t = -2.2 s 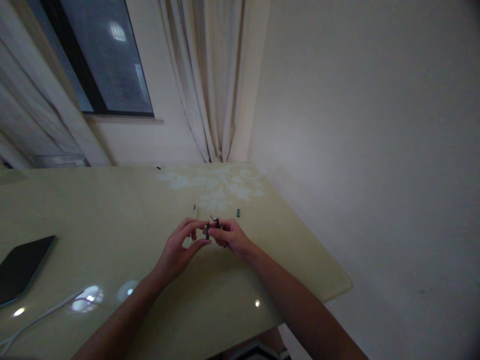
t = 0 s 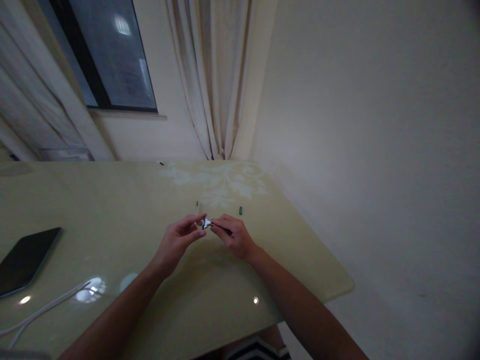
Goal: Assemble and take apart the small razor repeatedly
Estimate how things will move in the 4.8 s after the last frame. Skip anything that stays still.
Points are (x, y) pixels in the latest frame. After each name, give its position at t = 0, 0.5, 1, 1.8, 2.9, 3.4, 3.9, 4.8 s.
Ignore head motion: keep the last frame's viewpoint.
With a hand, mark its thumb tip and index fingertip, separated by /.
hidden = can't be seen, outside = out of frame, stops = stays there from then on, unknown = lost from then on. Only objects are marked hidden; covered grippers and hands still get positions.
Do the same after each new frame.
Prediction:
black and silver razor handle: (223, 228) (222, 229) (221, 229) (222, 225) (251, 204) (240, 215) hidden hidden
dark razor cartridge: (203, 223) (203, 224) (203, 224) (203, 220) (244, 200) (233, 207) (238, 205) (248, 200)
razor cartridge with green strip: (241, 210) (241, 210) (241, 210) (241, 210) (241, 210) (238, 214) (235, 215) (219, 227)
pale toothbrush with dark bristles: (197, 209) (197, 209) (197, 209) (197, 209) (197, 209) (229, 224) (235, 209) (255, 197)
left hand: (206, 231)/(206, 216) (207, 232)/(207, 217) (205, 231)/(205, 216) (203, 226)/(204, 214) (194, 229)/(187, 238) (219, 226)/(204, 237) (225, 217)/(220, 227) (223, 231)/(217, 226)
right hand: (211, 229)/(205, 227) (210, 230)/(206, 230) (209, 229)/(204, 229) (210, 225)/(206, 225) (248, 203)/(248, 206) (242, 211)/(244, 210) (243, 201)/(244, 207) (245, 206)/(246, 208)

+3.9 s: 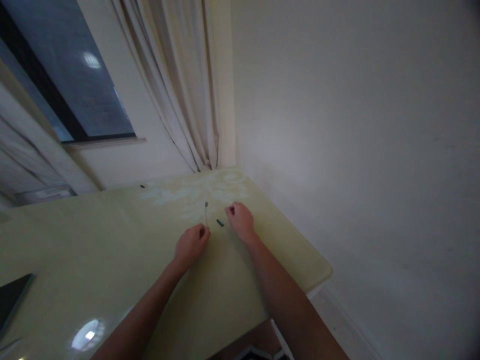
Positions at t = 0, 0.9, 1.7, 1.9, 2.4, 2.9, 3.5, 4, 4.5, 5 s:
dark razor cartridge: (220, 213) (228, 207) stops
razor cartridge with green strip: (220, 223) (202, 239) (196, 239) (196, 238) (195, 237) (195, 238) (195, 238) (192, 235) (196, 234) (198, 241)
pale toothbrush with dark bristles: (206, 219) (228, 203) (183, 226) (184, 226) (175, 228) (176, 228) (178, 228) (185, 227) (189, 224) (185, 227)
left hand: (208, 227)/(205, 239) (207, 242)/(202, 238) (201, 244)/(195, 231) (200, 243)/(196, 230) (197, 244)/(197, 228) (198, 244)/(196, 228) (198, 245)/(196, 229) (196, 242)/(194, 226) (194, 241)/(194, 231) (201, 246)/(200, 229)
right hand: (226, 208)/(228, 213) (228, 213)/(230, 215) (194, 235)/(197, 240) (194, 234)/(197, 239) (195, 236)/(193, 240) (196, 236)/(194, 242) (196, 235)/(194, 243) (195, 234)/(200, 239) (198, 230)/(203, 234) (195, 236)/(195, 239)

